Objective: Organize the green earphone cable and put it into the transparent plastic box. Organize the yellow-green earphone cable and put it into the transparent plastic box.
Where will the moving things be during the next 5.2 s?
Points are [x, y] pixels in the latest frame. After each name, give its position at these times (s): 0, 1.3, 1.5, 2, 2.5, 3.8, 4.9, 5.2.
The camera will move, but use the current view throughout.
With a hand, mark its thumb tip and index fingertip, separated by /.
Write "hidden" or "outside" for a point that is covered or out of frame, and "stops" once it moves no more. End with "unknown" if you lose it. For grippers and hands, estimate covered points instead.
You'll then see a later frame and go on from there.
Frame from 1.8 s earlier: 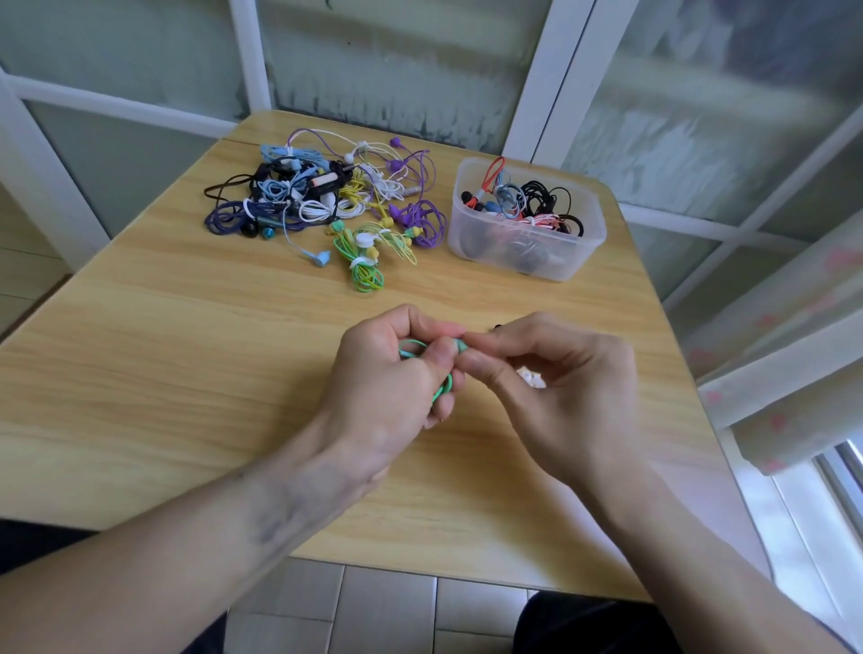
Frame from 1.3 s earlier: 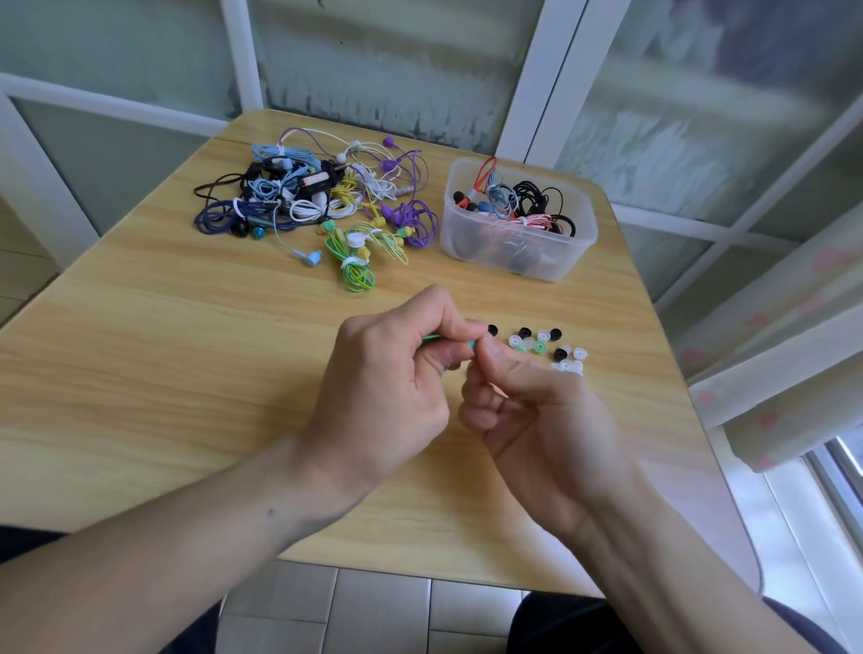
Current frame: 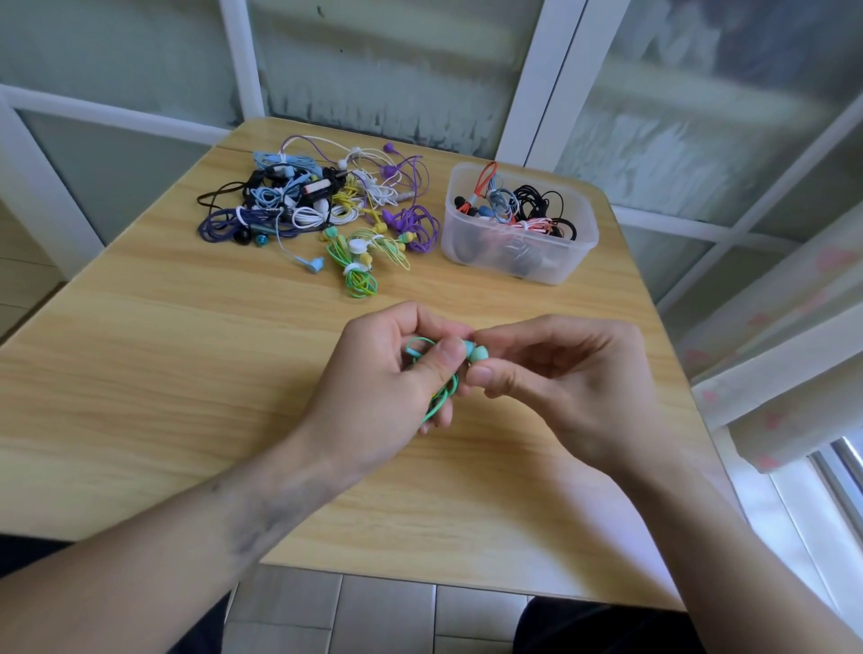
green earphone cable: [440, 378] [426, 426] [436, 413] [426, 363] [428, 347] [473, 305] [528, 198] [528, 198]
left hand: [459, 341]/[467, 346] [468, 399]/[466, 406] [463, 396]/[468, 405] [463, 353]/[469, 360] [448, 327]/[460, 329] [492, 255]/[511, 253] [427, 158]/[428, 168] [383, 268]/[386, 229]
right hand: [473, 376]/[474, 346] [472, 429]/[489, 397] [463, 428]/[478, 404] [478, 375]/[457, 367] [467, 346]/[465, 325] [554, 281]/[558, 255] [566, 282]/[562, 275] [551, 292]/[547, 288]

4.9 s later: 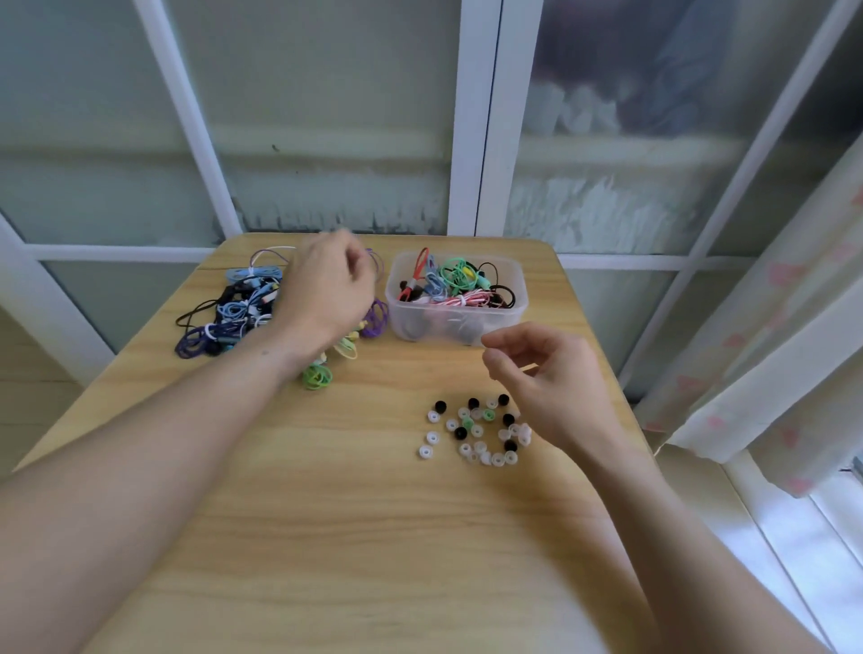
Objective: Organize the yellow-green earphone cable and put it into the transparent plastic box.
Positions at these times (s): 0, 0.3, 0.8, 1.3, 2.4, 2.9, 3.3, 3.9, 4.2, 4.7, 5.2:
pale yellow-green earphone cable: [347, 345] [332, 355] [334, 286] [389, 389] [351, 417] [345, 417] [365, 410] [355, 421] stops
white silicone ear tip: hidden hidden hidden hidden hidden hidden hidden [416, 408] [410, 412] [419, 425] [417, 425]
left hand: [355, 263]/[359, 269] [334, 360]/[337, 322] [332, 278]/[330, 289] [401, 388]/[423, 387] [379, 387]/[385, 411] [384, 387]/[366, 412] [419, 426]/[415, 406] [402, 407]/[419, 411] [403, 408]/[416, 408] [408, 421]/[417, 430] [410, 421]/[413, 429]
right hand: [489, 352]/[484, 347] [478, 362]/[472, 360] [471, 358]/[464, 355] [410, 390]/[401, 376] [492, 388]/[493, 393] [418, 416]/[411, 409] [422, 412]/[425, 405] [416, 426]/[418, 397] [421, 427]/[415, 405] [425, 436]/[421, 426] [425, 436]/[417, 427]

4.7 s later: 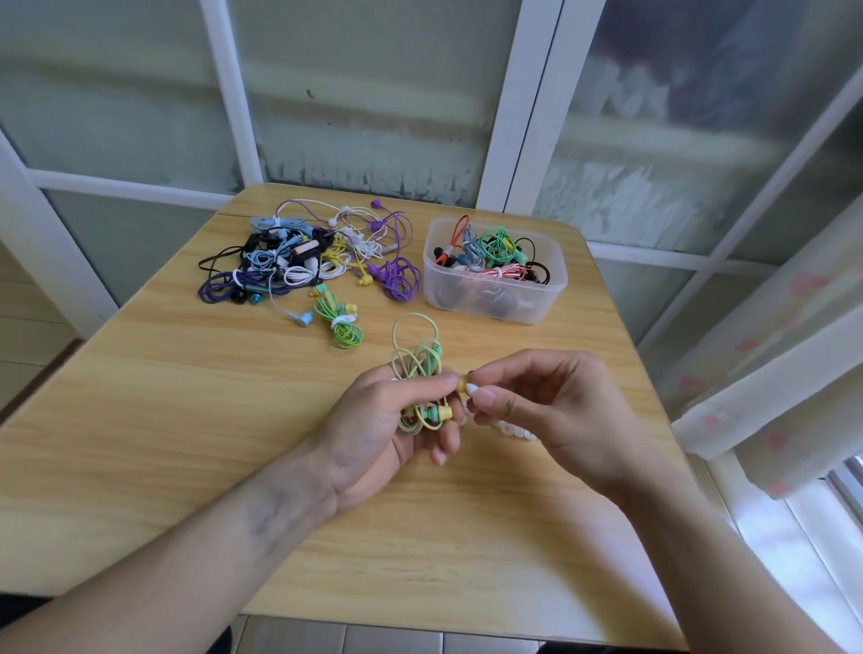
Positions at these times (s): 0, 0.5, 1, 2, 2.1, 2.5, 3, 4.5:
pale yellow-green earphone cable: [421, 382] [419, 380] [418, 381] [400, 367] [402, 367] [406, 366] stops
left hand: [461, 383]/[467, 394] [466, 383]/[466, 392] [468, 391]/[466, 405] [449, 376]/[447, 385] [451, 375]/[450, 388] [448, 366]/[452, 380] [457, 376]/[460, 393] [459, 393]/[458, 368]
right hand: [480, 399]/[472, 390] [482, 399]/[472, 390] [480, 404]/[473, 393] [459, 392]/[456, 377] [461, 387]/[458, 375] [466, 382]/[459, 366] [464, 393]/[462, 376] [561, 392]/[556, 388]

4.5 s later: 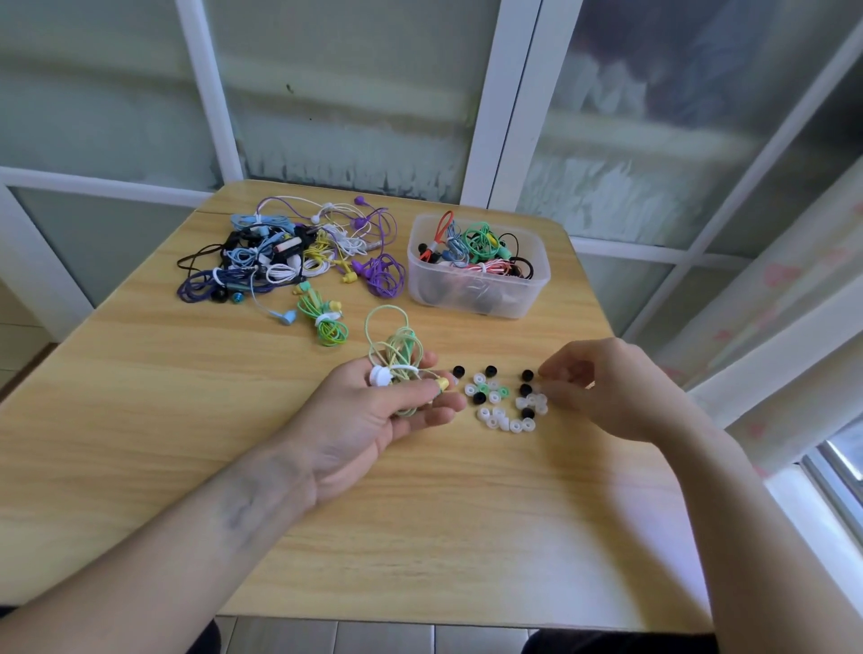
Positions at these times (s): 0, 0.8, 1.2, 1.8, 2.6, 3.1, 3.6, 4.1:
pale yellow-green earphone cable: [398, 361] [395, 368] [400, 366] [392, 376] [397, 375] [401, 377] [402, 381] [385, 368]
white silicone ear tip: hidden [495, 368] [462, 379] [459, 384] [458, 383] [462, 395] [454, 410] hidden
left hand: [444, 388]/[443, 363] [433, 368]/[442, 359] [435, 394]/[440, 366] [452, 385]/[444, 380] [445, 378]/[451, 387] [450, 389]/[454, 392] [447, 394]/[444, 399] [435, 373]/[435, 382]
right hand: [545, 385]/[541, 381] [485, 383]/[496, 378] [448, 392]/[464, 385] [442, 397]/[454, 383] [452, 398]/[448, 382] [469, 406]/[460, 392] [459, 420]/[455, 410] [447, 386]/[437, 376]

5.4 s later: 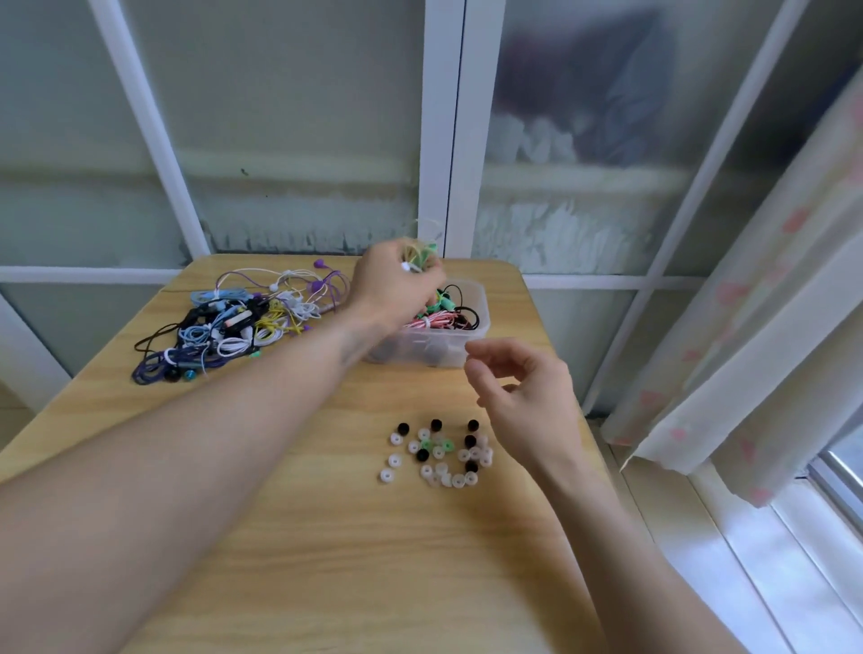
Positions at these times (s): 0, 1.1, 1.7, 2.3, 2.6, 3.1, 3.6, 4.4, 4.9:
pale yellow-green earphone cable: [421, 256] [444, 304] [446, 318] stops
bright green and yellow earphone cable: [251, 391] [251, 391] [273, 399] [248, 413] [267, 485] [278, 520] [293, 521] [315, 527] [303, 537]
left hand: [439, 272]/[442, 272] [449, 310]/[454, 290] [297, 385]/[265, 353] [291, 407]/[300, 361] [329, 451]/[347, 414] [356, 456]/[365, 460] [351, 449]/[373, 434] [362, 456]/[375, 452] [366, 462]/[379, 451]
right hand: [472, 361]/[465, 350] [463, 300]/[454, 294] [470, 311]/[477, 332] [338, 401]/[338, 348] [345, 439]/[330, 425] [367, 459]/[350, 432] [489, 431]/[477, 427] [480, 459]/[477, 456] [481, 452]/[483, 460]

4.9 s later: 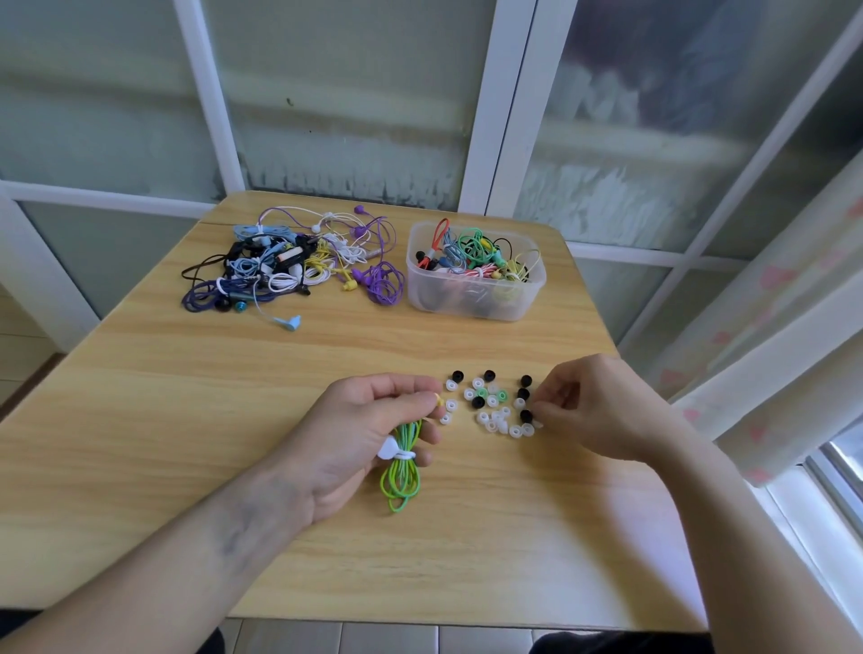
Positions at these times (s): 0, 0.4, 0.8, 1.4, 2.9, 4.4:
bright green and yellow earphone cable: [402, 458] [412, 454] [399, 449] [399, 455] [385, 407] [397, 394]
white silicone ear tip: [537, 422] [472, 387] [450, 393] [449, 398] [444, 386] [453, 379]
left hand: [437, 401]/[446, 392] [449, 399]/[458, 381] [440, 394]/[447, 374] [445, 403]/[449, 382] [441, 383]/[442, 370] [446, 386]/[450, 361]
right hand: [536, 405]/[538, 413] [480, 387]/[482, 393] [459, 398]/[451, 392] [458, 401]/[447, 388] [442, 400]/[443, 384] [465, 382]/[457, 368]

